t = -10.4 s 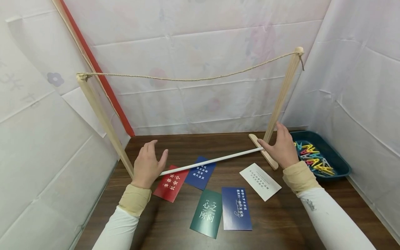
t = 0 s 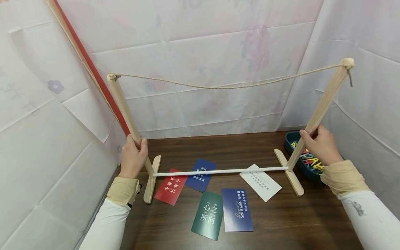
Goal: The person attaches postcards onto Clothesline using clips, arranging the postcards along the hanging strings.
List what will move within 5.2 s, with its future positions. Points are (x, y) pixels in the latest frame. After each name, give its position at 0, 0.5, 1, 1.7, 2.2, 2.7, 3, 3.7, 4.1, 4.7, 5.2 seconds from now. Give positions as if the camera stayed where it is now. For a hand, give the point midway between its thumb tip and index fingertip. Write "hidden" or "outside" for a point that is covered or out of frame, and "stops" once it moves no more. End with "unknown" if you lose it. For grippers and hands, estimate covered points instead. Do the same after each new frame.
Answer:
left hand: (136, 140) (132, 137) (128, 134) (125, 135) (131, 138) (139, 141) (144, 144) (154, 152) (158, 156) (162, 160) (165, 165)
right hand: (300, 132) (303, 128) (309, 126) (316, 126) (316, 127) (316, 130) (314, 132) (311, 138) (308, 141) (308, 146) (308, 151)

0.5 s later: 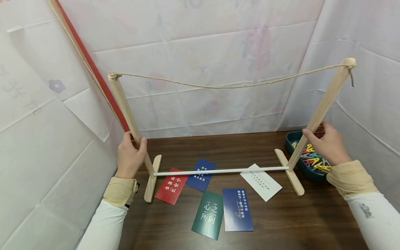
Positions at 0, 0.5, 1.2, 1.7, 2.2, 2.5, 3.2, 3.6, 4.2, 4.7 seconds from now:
left hand: (133, 136) (129, 133) (126, 135) (132, 137) (140, 141) (145, 144) (155, 152) (159, 155) (162, 159) (165, 165)
right hand: (304, 128) (309, 126) (316, 126) (317, 127) (316, 130) (315, 132) (311, 138) (309, 141) (309, 146) (309, 151)

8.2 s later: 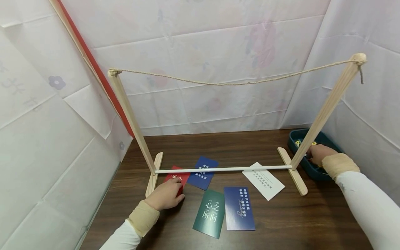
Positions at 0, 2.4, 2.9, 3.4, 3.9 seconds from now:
red postcard: (177, 181) (177, 195) stops
left hand: (176, 194) (171, 199) (170, 197) stops

